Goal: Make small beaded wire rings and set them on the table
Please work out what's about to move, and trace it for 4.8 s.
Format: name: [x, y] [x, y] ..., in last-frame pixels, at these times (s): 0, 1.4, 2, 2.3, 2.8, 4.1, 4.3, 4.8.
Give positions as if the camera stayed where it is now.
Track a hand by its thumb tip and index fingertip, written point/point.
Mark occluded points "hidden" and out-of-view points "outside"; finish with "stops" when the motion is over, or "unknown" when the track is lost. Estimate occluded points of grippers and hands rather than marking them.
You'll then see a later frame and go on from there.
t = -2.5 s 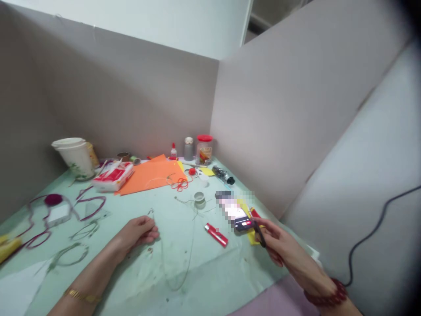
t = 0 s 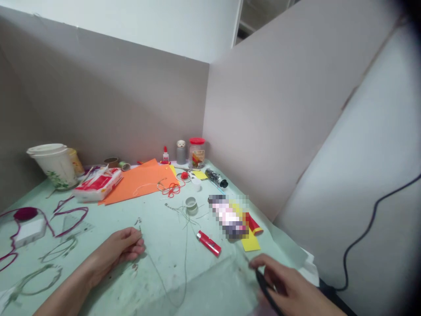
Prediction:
black-handled scissors: [262, 281] [258, 243] [253, 232] [251, 235] [252, 240] stops
right hand: [257, 288]/[251, 273] [261, 243]/[255, 243] [256, 233]/[251, 232] [260, 237]/[249, 235] [182, 229]/[179, 231] [143, 240]/[144, 241] [138, 243]/[139, 245] [135, 246]/[136, 248]

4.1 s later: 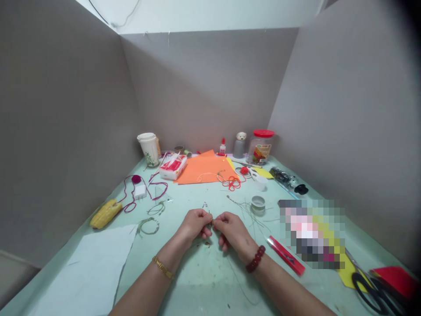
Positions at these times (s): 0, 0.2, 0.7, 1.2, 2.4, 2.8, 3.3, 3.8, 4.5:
left hand: [216, 216]/[211, 221] [215, 216]/[212, 221] [213, 217]/[211, 222] [214, 217]/[211, 223] [212, 217]/[212, 221] [202, 214]/[202, 215] [204, 217]/[202, 221] [204, 240]/[207, 243] [206, 223]/[205, 232]
right hand: [214, 224]/[215, 225] [211, 225]/[212, 227] [209, 227]/[210, 229] [208, 222]/[205, 230] [213, 223]/[215, 226] [212, 223]/[216, 225] [211, 223]/[216, 226] [212, 225]/[215, 226] [211, 223]/[213, 224]

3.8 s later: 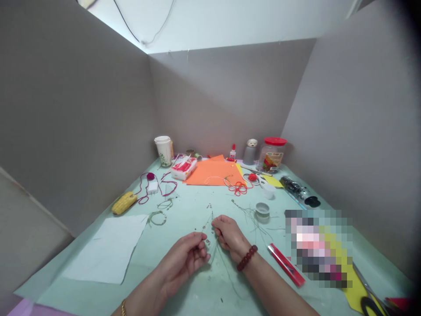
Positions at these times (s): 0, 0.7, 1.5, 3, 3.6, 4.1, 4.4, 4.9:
thin green beading cord: [212, 225] [213, 223] [214, 220] [215, 216] [216, 215] [212, 219] stops
left hand: [205, 235]/[206, 238] [208, 220]/[206, 229] [196, 218]/[195, 218] [220, 209]/[213, 215] [220, 210]/[214, 215] [213, 206]/[209, 214] [211, 215]/[208, 222] [201, 229]/[203, 237]

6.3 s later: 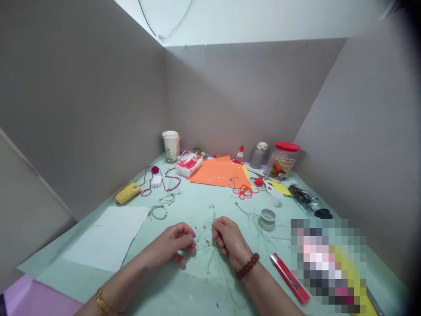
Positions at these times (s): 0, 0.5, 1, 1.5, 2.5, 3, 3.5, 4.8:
left hand: [197, 235]/[194, 238] [200, 206]/[203, 207] [211, 215]/[214, 218] [212, 214]/[212, 220] [222, 218]/[214, 223] [221, 218]/[213, 221] [220, 217]/[210, 220] [221, 217]/[208, 221]
right hand: [215, 224]/[216, 227] [214, 224]/[216, 228] [214, 223]/[216, 227] [216, 224]/[216, 226] [214, 221]/[216, 225] [214, 222]/[215, 226] [242, 249]/[234, 231] [339, 293]/[339, 285]

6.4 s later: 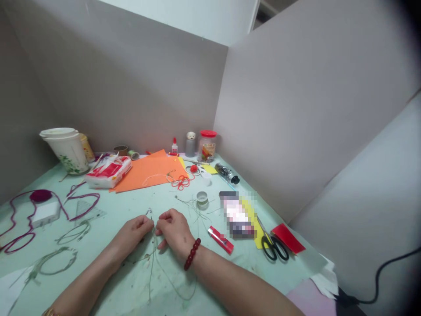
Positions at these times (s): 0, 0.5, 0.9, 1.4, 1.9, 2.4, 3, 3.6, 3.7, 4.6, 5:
right hand: [159, 225]/[159, 220] [149, 226]/[154, 220] [153, 230]/[155, 224] [154, 232]/[154, 227] [154, 232]/[154, 231] [154, 232]/[154, 230] [153, 232]/[154, 231] [153, 231]/[155, 229] [154, 231]/[155, 229] [155, 231]/[151, 232] [233, 229]/[227, 227]

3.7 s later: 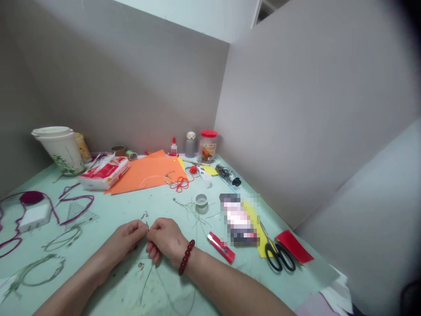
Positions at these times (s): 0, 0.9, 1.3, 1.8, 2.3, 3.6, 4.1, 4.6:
right hand: [149, 238]/[150, 236] [150, 237]/[146, 239] [235, 238]/[228, 235] [259, 236]/[253, 231] [254, 238]/[247, 232] [260, 237]/[252, 232] [163, 227]/[157, 226] [149, 226]/[149, 220]

